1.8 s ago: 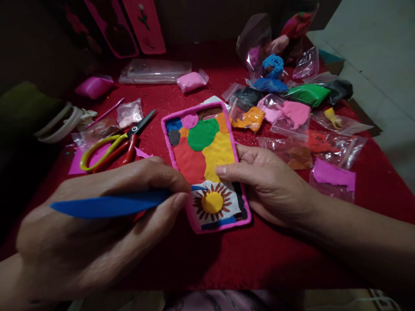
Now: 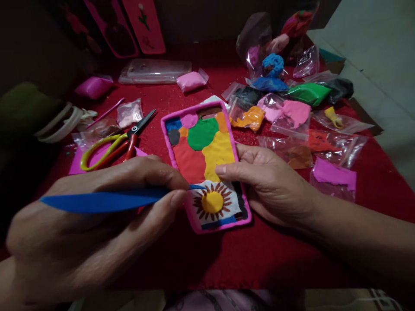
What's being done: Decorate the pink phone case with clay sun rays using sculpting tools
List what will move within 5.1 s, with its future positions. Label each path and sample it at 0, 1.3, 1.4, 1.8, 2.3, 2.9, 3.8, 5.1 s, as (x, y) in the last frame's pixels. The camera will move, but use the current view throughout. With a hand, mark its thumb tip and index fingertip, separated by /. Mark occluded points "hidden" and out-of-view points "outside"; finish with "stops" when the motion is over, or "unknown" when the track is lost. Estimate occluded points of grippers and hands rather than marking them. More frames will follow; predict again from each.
blue plastic sculpting tool: (117, 200) (121, 197) (128, 198) (117, 200) (119, 200) (124, 202) (120, 199) (128, 199)
left hand: (178, 191)/(184, 193) (181, 192)/(185, 196) (182, 193)/(189, 199) (182, 191)/(186, 195) (180, 191)/(184, 194) (187, 193)/(189, 196) (181, 189)/(186, 196) (182, 194)/(188, 200)
right hand: (213, 173)/(214, 168) (215, 174)/(216, 167) (215, 175)/(216, 169) (214, 175)/(209, 164) (213, 174)/(214, 168) (214, 173)/(217, 169) (214, 174)/(217, 169) (213, 173)/(204, 157)

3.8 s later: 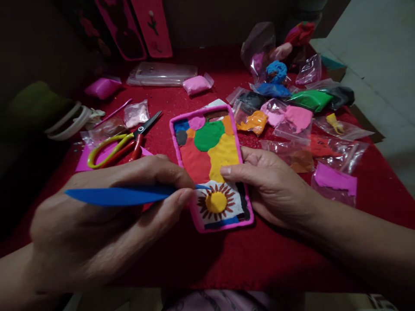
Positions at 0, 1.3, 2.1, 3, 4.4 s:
blue plastic sculpting tool: (132, 195) (139, 195) (141, 198) (115, 191) (129, 191)
left hand: (188, 188)/(192, 194) (189, 192)/(195, 199) (191, 197)/(193, 202) (181, 185)/(185, 191) (186, 185)/(189, 187)
right hand: (219, 174)/(223, 169) (218, 174)/(210, 158) (219, 176)/(211, 163) (221, 162)/(218, 152) (220, 161)/(217, 151)

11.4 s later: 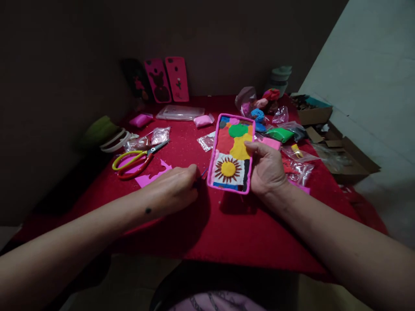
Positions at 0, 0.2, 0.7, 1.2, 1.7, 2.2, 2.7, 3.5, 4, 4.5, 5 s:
pink phone case decorated with colorful clay and a sun: (231, 154) (230, 157) (219, 166) (216, 170) (213, 171) stops
blue plastic sculpting tool: (202, 175) (183, 163) (174, 154) (143, 157) (163, 184) (171, 187) (172, 192) (173, 190) (176, 183) (176, 186) (177, 181)
left hand: (192, 187)/(197, 182) (185, 173)/(193, 148) (176, 162)/(185, 152) (172, 181)/(190, 170) (189, 190)/(203, 188) (189, 194)/(207, 186) (185, 195)/(204, 191) (188, 194)/(205, 191) (186, 193)/(211, 183) (186, 192)/(211, 188) (187, 192)/(212, 180)
right hand: (244, 143)/(238, 137) (241, 146)/(236, 142) (227, 157)/(221, 151) (223, 161)/(216, 153) (220, 164)/(216, 158) (218, 165)/(219, 161) (217, 166)/(217, 162) (217, 166)/(213, 159) (217, 166)/(212, 158) (217, 165)/(216, 160) (216, 166)/(212, 159)

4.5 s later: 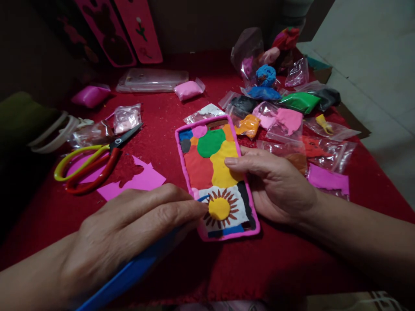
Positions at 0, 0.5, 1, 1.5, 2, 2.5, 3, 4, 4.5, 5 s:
blue plastic sculpting tool: (139, 263) (135, 263) (137, 264) (117, 261) (126, 260) (128, 262) (130, 266) (134, 265) (131, 266) (130, 263)
left hand: (176, 221)/(220, 210) (178, 220)/(224, 202) (178, 222)/(214, 210) (182, 223)/(201, 214) (192, 221)/(204, 214) (192, 221)/(205, 212) (192, 226)/(206, 216) (186, 227)/(208, 216) (187, 224)/(209, 215) (185, 218)/(207, 214)

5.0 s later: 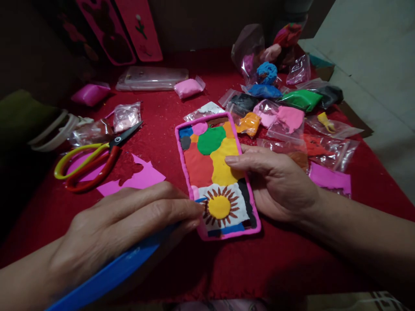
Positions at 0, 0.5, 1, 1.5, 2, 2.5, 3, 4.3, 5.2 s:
blue plastic sculpting tool: (128, 261) (127, 259) (128, 260) (124, 257) (125, 258) (116, 254) (124, 257) stops
right hand: (223, 163)/(223, 157) (223, 162)/(225, 157) (224, 161)/(226, 158) (223, 162)/(223, 156) (224, 162)/(225, 156) (225, 163)/(235, 163) (224, 162)/(225, 157) (224, 162)/(228, 159) (223, 163)/(230, 159)

